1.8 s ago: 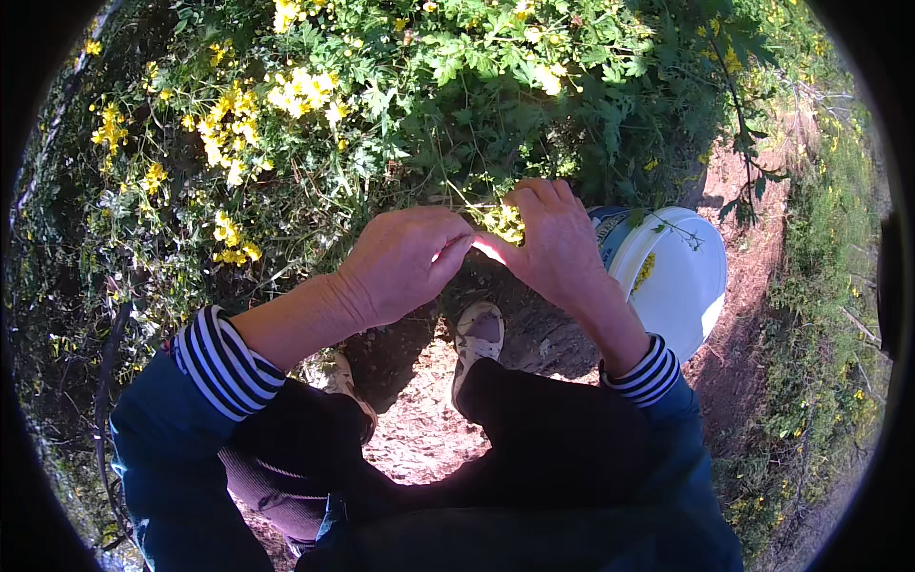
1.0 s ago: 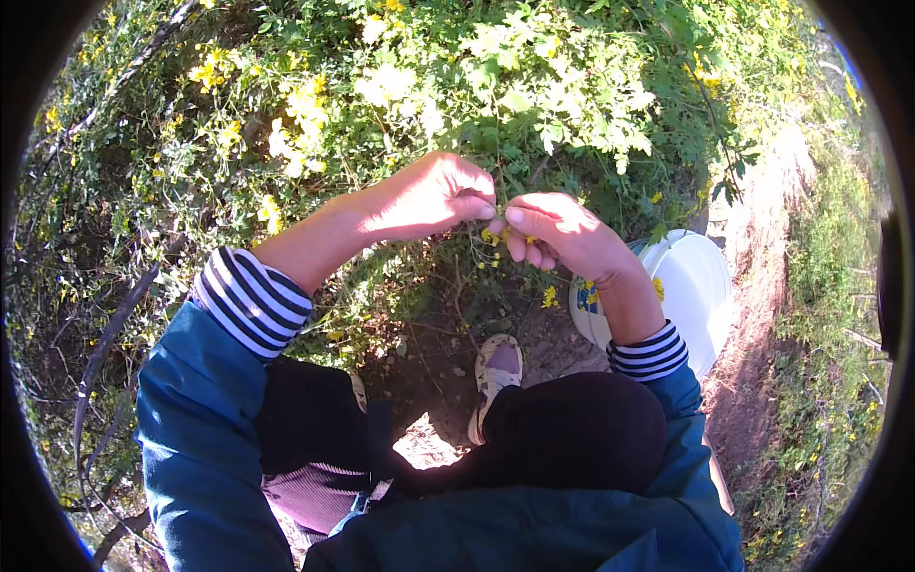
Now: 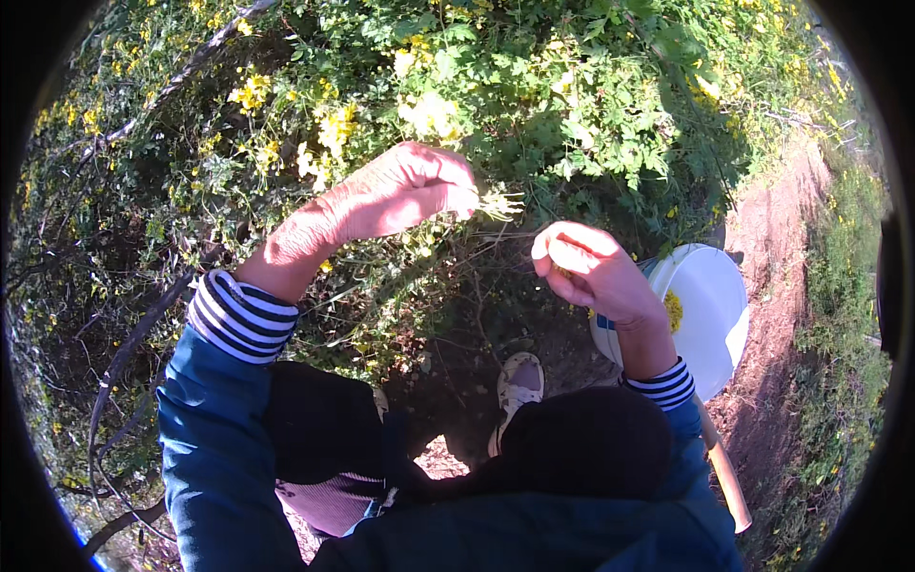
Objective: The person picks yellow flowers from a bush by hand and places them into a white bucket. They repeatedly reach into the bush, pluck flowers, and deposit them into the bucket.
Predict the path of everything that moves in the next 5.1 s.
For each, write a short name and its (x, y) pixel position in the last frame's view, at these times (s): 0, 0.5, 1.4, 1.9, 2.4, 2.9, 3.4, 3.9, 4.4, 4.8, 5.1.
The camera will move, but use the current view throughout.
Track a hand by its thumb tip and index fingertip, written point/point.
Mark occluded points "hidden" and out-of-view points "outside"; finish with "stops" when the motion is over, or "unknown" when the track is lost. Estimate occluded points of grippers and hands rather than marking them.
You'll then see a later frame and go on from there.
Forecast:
small cluster of yellow flowers: hidden (555, 252) (554, 264) (549, 267) (548, 250) (541, 256) (534, 262) hidden hidden hidden hidden
left hand: (469, 199)/(460, 207) (484, 253)/(473, 241) (531, 277)/(514, 261) (514, 276)/(486, 270) (513, 277)/(509, 276) (498, 263)/(508, 258) (508, 241)/(504, 246) (497, 232)/(492, 244) (474, 172)/(493, 177) (488, 167)/(512, 175) (486, 167)/(500, 154)
right hand: (552, 241)/(550, 269) (604, 289)/(607, 271) (613, 249)/(589, 243) (586, 237)/(541, 273) (518, 261)/(524, 254) (572, 240)/(574, 246) (560, 237)/(530, 237) (626, 226)/(618, 230) (739, 273)/(748, 267) (527, 247)/(542, 197) (551, 193)/(541, 187)

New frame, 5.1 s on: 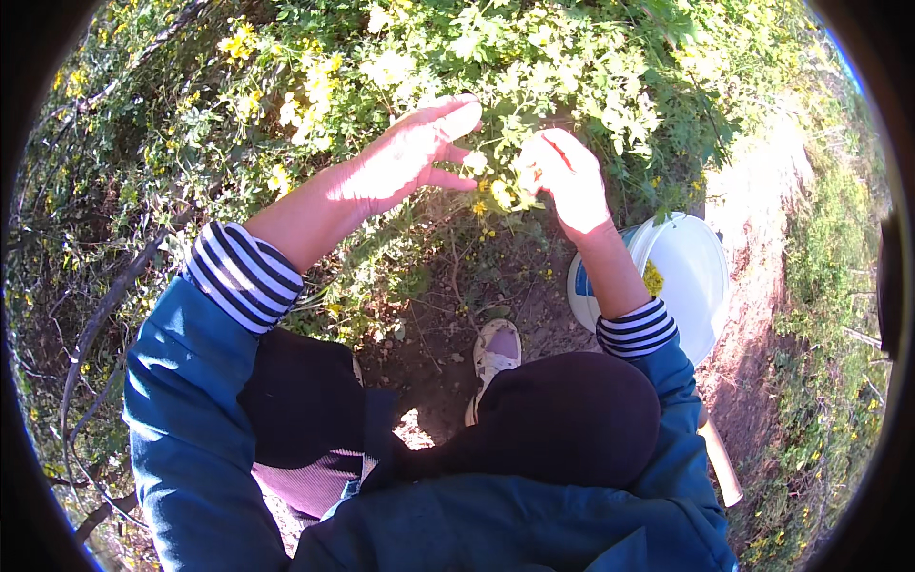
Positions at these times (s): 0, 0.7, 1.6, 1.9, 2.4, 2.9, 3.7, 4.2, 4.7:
handful of yellow blossoms: hidden hidden hidden hidden hidden hidden (429, 72) (464, 130) (476, 183)
left hand: (470, 111)/(483, 107) (468, 205)/(475, 187) (485, 203)/(521, 167) (500, 205)/(503, 194) (489, 220)/(515, 170) (475, 244)/(489, 179) (430, 73)/(433, 60) (406, 91)/(412, 96) (479, 130)/(484, 145)
right hand: (534, 148)/(523, 142) (552, 178)/(539, 172) (545, 188)/(534, 174) (529, 171)/(527, 188) (535, 174)/(528, 165) (598, 173)/(586, 163) (469, 50)/(444, 84) (469, 106)/(451, 110) (467, 157)/(456, 169)

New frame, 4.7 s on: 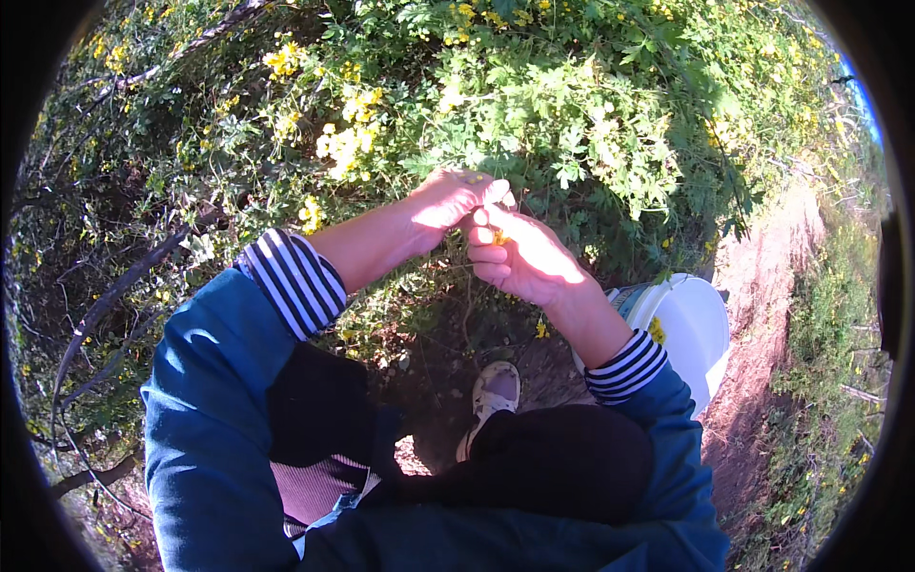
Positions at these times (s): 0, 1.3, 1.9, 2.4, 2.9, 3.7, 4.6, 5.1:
left hand: (507, 182)/(509, 196) (508, 158)/(510, 178) (502, 190)/(503, 183) (497, 137)/(527, 137) (478, 147)/(507, 122) (529, 194)/(539, 191) (483, 198)/(486, 195) (480, 223)/(489, 216)
right hand: (493, 208)/(481, 219) (696, 320)/(711, 306) (530, 139)/(527, 131) (498, 184)/(493, 145) (496, 184)/(503, 198) (527, 200)/(519, 202) (697, 336)/(703, 325) (589, 142)/(593, 135)

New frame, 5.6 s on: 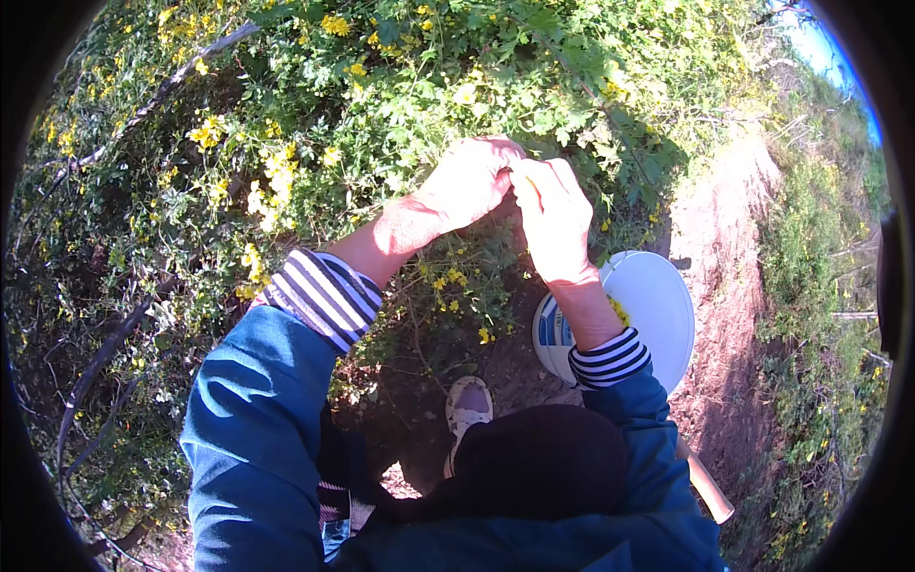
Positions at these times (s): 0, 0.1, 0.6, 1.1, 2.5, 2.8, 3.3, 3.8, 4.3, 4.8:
leafy green flower stem: hidden hidden hidden hidden hidden hidden hidden (475, 208) (491, 206) (498, 205)
left hand: (503, 175)/(526, 163) (506, 174)/(518, 168) (491, 174)/(507, 148) (427, 191)/(434, 170) (460, 182)/(470, 177) (431, 150)/(427, 148) (440, 147)/(437, 129) (462, 207)/(484, 185) (471, 216)/(477, 206) (458, 204)/(453, 205)
right hand: (519, 181)/(518, 170) (532, 182)/(530, 171) (625, 284)/(632, 272) (450, 136)/(453, 135) (488, 190)/(480, 177) (606, 217)/(599, 206) (500, 258)/(504, 230) (503, 207)/(478, 198) (514, 209)/(487, 205) (522, 238)/(525, 177)

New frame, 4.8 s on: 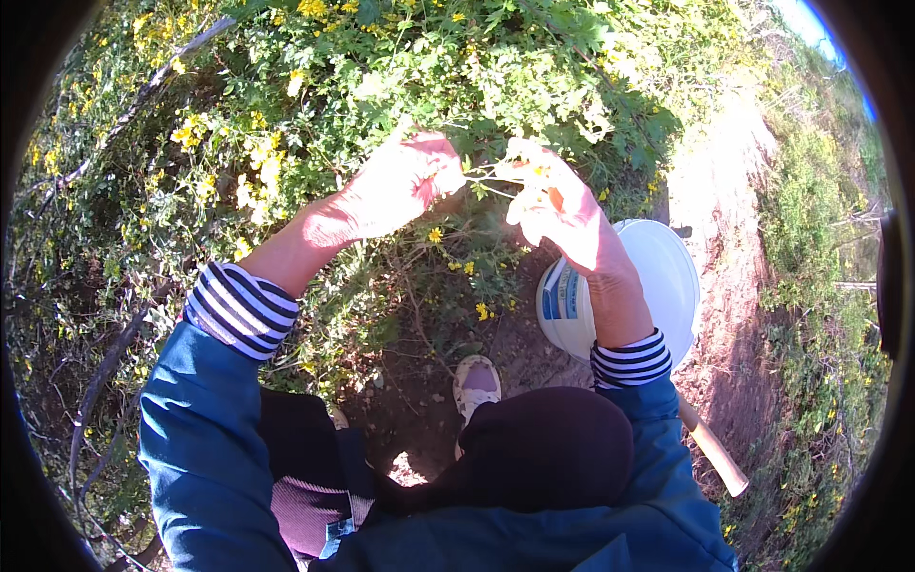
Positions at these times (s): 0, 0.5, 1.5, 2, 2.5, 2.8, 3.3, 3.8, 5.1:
leafy green flower stem: (493, 177) (493, 195) (489, 177) (503, 200) (482, 159) (502, 187) (496, 168) (494, 141) (465, 161)
left hand: (451, 179)/(447, 181) (455, 194)/(461, 196) (456, 179)/(458, 182) (476, 197)/(476, 200) (455, 167)/(451, 172) (471, 188)/(461, 177) (470, 170)/(450, 179) (471, 145)/(450, 150) (410, 181)/(433, 164)
right hand: (520, 209)/(519, 147) (529, 187)/(523, 179) (653, 232)/(653, 220) (535, 204)/(525, 191) (660, 246)/(665, 233) (543, 228)/(547, 197) (596, 188)/(592, 177) (466, 287)/(475, 238) (542, 203)/(530, 187)

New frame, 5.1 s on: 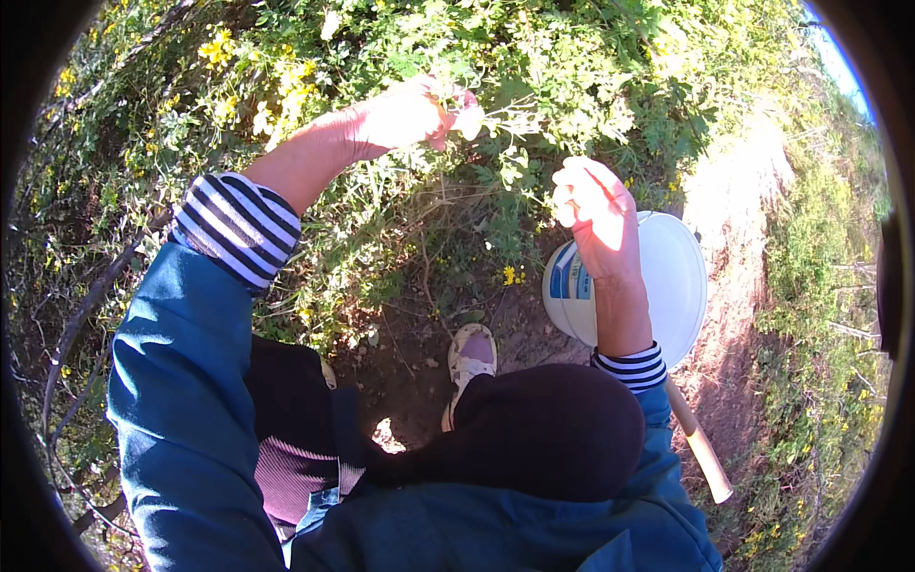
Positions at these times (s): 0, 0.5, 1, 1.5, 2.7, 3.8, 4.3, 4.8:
leafy green flower stem: (505, 120) (508, 111) (519, 134) (545, 150) hidden hidden hidden hidden
large yellow flower sprig: (284, 97) (284, 97) (284, 97) (284, 97) (318, 147) (420, 208) (416, 248) (425, 241)
left hand: (446, 131)/(471, 118) (472, 130)/(482, 116) (518, 155)/(530, 141) (516, 180)/(533, 169) (303, 155)/(302, 154) (414, 165)/(411, 167) (417, 176)/(430, 180) (442, 169)/(424, 169)
right hand: (579, 173)/(568, 157) (500, 164)/(503, 156) (536, 154)/(524, 147) (558, 177)/(551, 162) (413, 206)/(406, 196) (432, 174)/(443, 197) (472, 204)/(497, 230) (432, 193)/(424, 224)

